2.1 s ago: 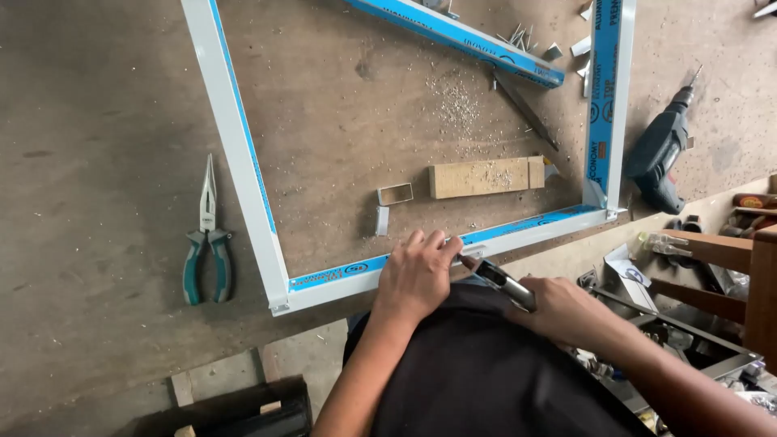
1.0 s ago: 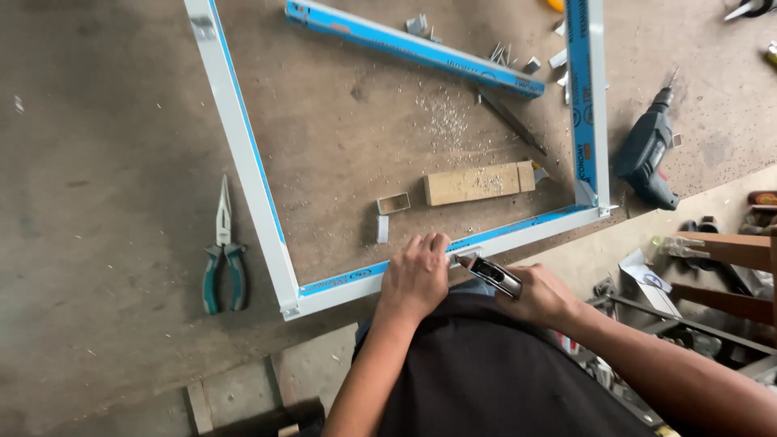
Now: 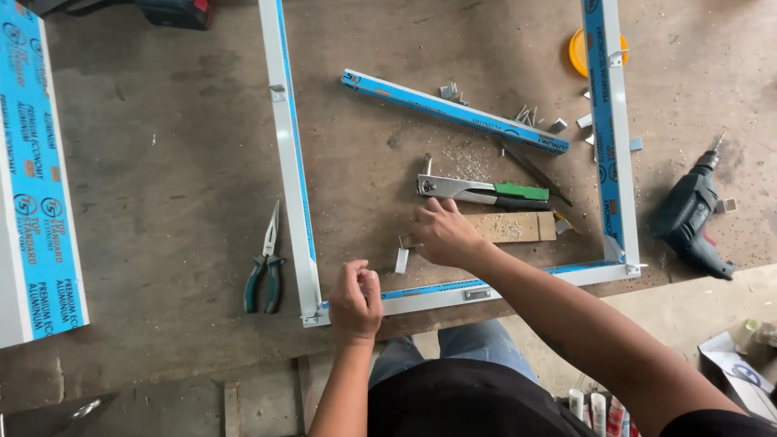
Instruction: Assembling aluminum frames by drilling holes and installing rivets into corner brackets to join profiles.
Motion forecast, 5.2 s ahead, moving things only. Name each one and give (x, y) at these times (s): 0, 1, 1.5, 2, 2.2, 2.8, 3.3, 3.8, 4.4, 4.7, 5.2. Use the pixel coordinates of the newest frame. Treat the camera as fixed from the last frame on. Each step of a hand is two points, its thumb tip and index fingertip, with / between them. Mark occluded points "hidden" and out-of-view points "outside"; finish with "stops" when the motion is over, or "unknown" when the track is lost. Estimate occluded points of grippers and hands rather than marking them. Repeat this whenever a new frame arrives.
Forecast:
rectangular aluminum frame with blue film: (449, 134) (450, 173) (452, 176) (435, 190) (434, 195) (437, 200) (434, 209) (435, 204) (432, 219) (435, 191) (447, 191)
short rectangular aluminum tube offcut: (409, 240) (480, 299) (481, 303) (482, 298) (482, 298) (478, 297) (482, 301) (484, 294) (490, 289) (488, 286) (484, 291)
left hand: (368, 271)/(366, 266) (379, 273)/(376, 266) (382, 270)/(379, 264) (379, 270)/(374, 263) (379, 275)/(372, 267) (377, 269)/(370, 263) (380, 265)/(374, 260) stops
right hand: (420, 253)/(420, 236) (482, 304)/(484, 287) (484, 298)/(479, 285) (481, 292)/(478, 278) (485, 290)/(479, 278) (483, 286)/(476, 276) (483, 291)/(476, 278) (478, 300)/(477, 287) stops

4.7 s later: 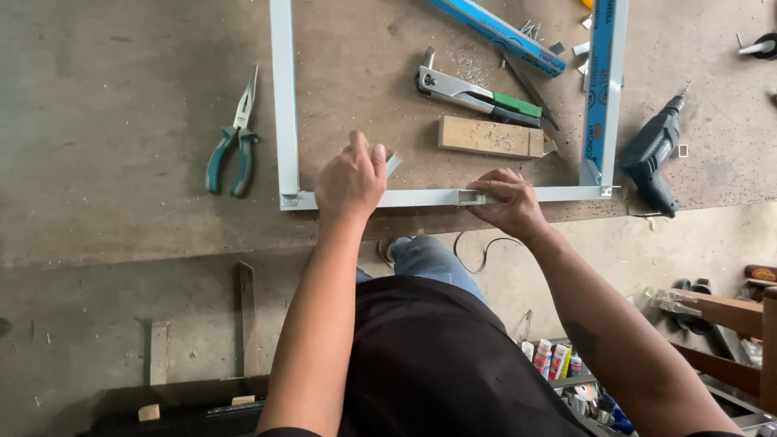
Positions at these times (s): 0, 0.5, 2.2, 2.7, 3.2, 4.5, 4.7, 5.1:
rectangular aluminum frame with blue film: (443, 73) (455, 74) (464, 2) outside outside outside outside outside
short rectangular aluminum tube offcut: (474, 197) (471, 200) (618, 4) outside hidden hidden hidden hidden
left hand: (379, 148)/(364, 151) (381, 148)/(365, 154) (270, 153)/(250, 153) outside unknown
right hand: (469, 205)/(471, 189) (469, 209)/(471, 192) (620, 15)/(613, 16) outside unknown

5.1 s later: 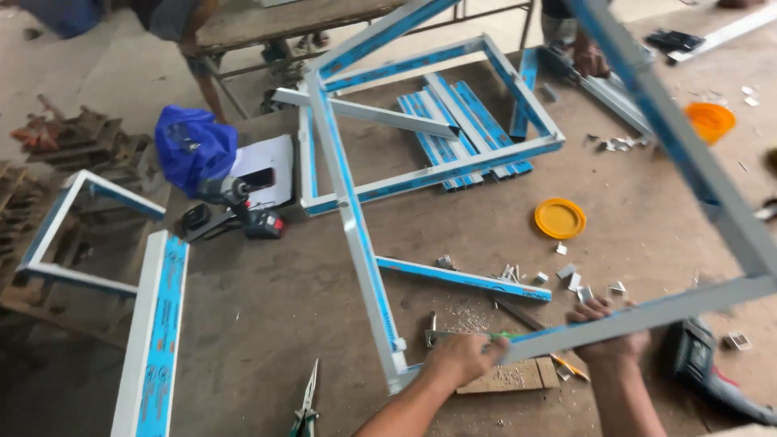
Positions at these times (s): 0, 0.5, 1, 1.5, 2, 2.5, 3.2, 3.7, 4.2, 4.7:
rectangular aluminum frame with blue film: (516, 176) (452, 223) (437, 237) (445, 241) (459, 242) (452, 248) (451, 248) (448, 252) (448, 258) (472, 251)
short rectangular aluminum tube offcut: hidden hidden (591, 404) (521, 417) (535, 427) (509, 396) (490, 392) (482, 393) (484, 392) (492, 387)
small aluminum angle bracket: (420, 420) (420, 420) (420, 420) (420, 420) (420, 420) (420, 420) (420, 420) (420, 420) (423, 422) outside
wooden block: (516, 376) (516, 376) (516, 376) (510, 382) (489, 348) stops
left hand: (510, 337)/(486, 361) (456, 357)/(424, 389) (444, 357)/(421, 381) (440, 355)/(415, 387) (451, 372)/(430, 397) (434, 390)/(415, 396) (426, 407)/(408, 395) (402, 394)/(399, 380) (417, 426)/(411, 429) outside
right hand: (628, 300)/(611, 306) (546, 338)/(544, 342) (605, 390)/(585, 399) (519, 427)/(532, 414) outside/(544, 430) (513, 409)/(511, 389) (495, 404)/(492, 384) (487, 404)/(484, 387) (488, 407)/(488, 376) outside/(498, 415)

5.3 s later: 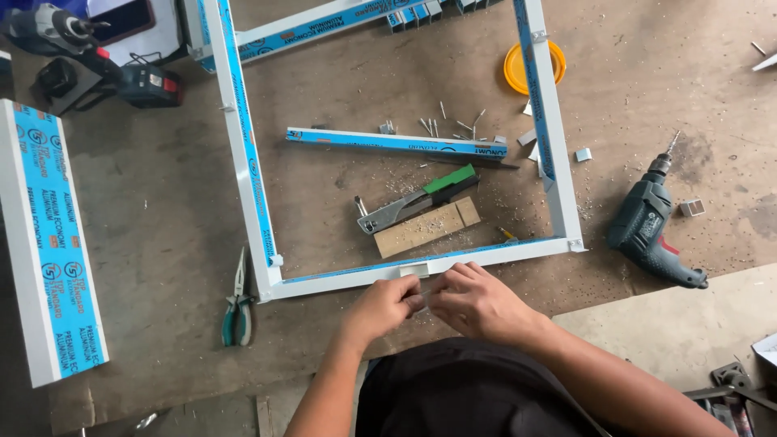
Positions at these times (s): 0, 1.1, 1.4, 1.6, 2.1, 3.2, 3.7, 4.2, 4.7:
rectangular aluminum frame with blue film: (395, 109) (366, 123) (367, 129) (378, 133) (371, 162) (366, 200) stops
short rectangular aluminum tube offcut: (414, 271) (388, 271) (388, 273) (392, 272) (383, 283) (403, 282) stops
small aluminum angle bracket: (425, 295) (405, 269) (406, 269) (410, 268) (394, 279) (410, 283) stops
left hand: (422, 300)/(411, 308) (375, 276)/(379, 261) (377, 276)/(379, 260) (377, 273)/(379, 257) (370, 283)/(365, 264) (423, 325)/(390, 291) (432, 307)/(395, 281) stops
right hand: (431, 312)/(431, 307) (406, 278)/(406, 276) (411, 281)/(409, 271) (407, 276)/(408, 270) (394, 290)/(396, 285) (399, 293)/(395, 275) (399, 283)/(395, 274) stops

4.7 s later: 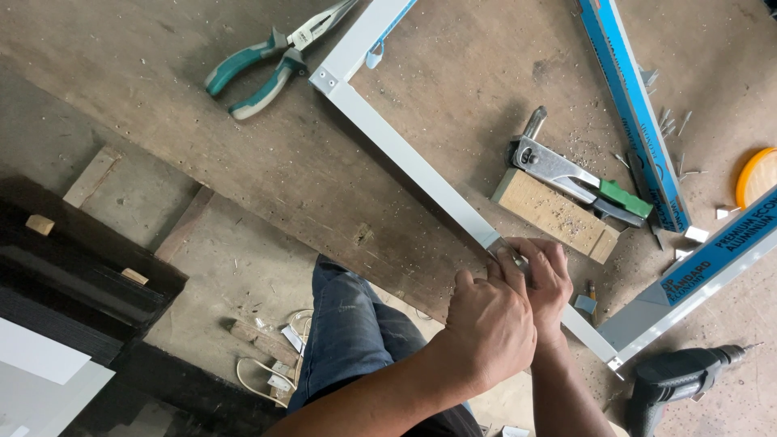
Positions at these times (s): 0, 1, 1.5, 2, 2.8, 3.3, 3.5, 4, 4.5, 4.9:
rectangular aluminum frame with blue film: (559, 140) (559, 140) (559, 140) (559, 140) (581, 139) (592, 152) (591, 152) (545, 190) (506, 212) (501, 215)
short rectangular aluminum tube offcut: (504, 252) (503, 250) (500, 249) (502, 250) (502, 251) (516, 265) (519, 269) (508, 261) stops
small aluminum angle bracket: (518, 261) (518, 259) (513, 257) (516, 258) (519, 271) (521, 279) (519, 278) stops
left hand: (521, 315)/(500, 251) (521, 314)/(503, 288) (514, 309)/(496, 265) (514, 309)/(496, 262) (515, 303)/(497, 275) (521, 287)/(500, 271) (518, 277)/(496, 265) (501, 261)/(486, 264) (491, 247)/(487, 259) (479, 234)/(483, 259)
right hand: (496, 254)/(509, 242) (489, 259)/(497, 251) (495, 257)/(504, 243) (492, 257)/(503, 245) (508, 261)/(509, 253) (501, 261)/(515, 255) (507, 262)/(525, 269) (496, 265)/(511, 252) stops

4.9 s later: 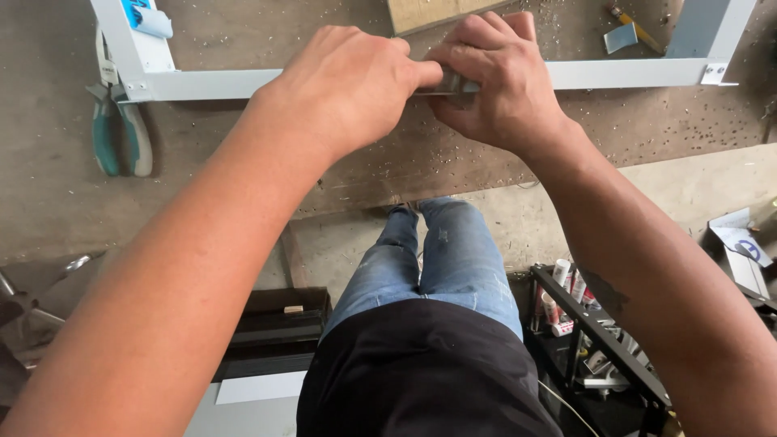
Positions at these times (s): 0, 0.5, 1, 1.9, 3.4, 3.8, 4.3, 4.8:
rectangular aluminum frame with blue film: (419, 36) (417, 38) (410, 47) (405, 23) outside outside (416, 16) (417, 16)
left hand: (374, 83)/(415, 101) (384, 94)/(428, 94) (356, 82)/(431, 88) (369, 68)/(439, 76) (388, 65)/(430, 72) (376, 66)/(435, 80) stops
right hand: (436, 90)/(432, 68) (433, 86)/(430, 62) (426, 89)/(427, 64) (432, 85)/(427, 52) (447, 86)/(449, 53) (444, 81)/(442, 50) (437, 76)/(442, 58) (436, 86)/(439, 51)

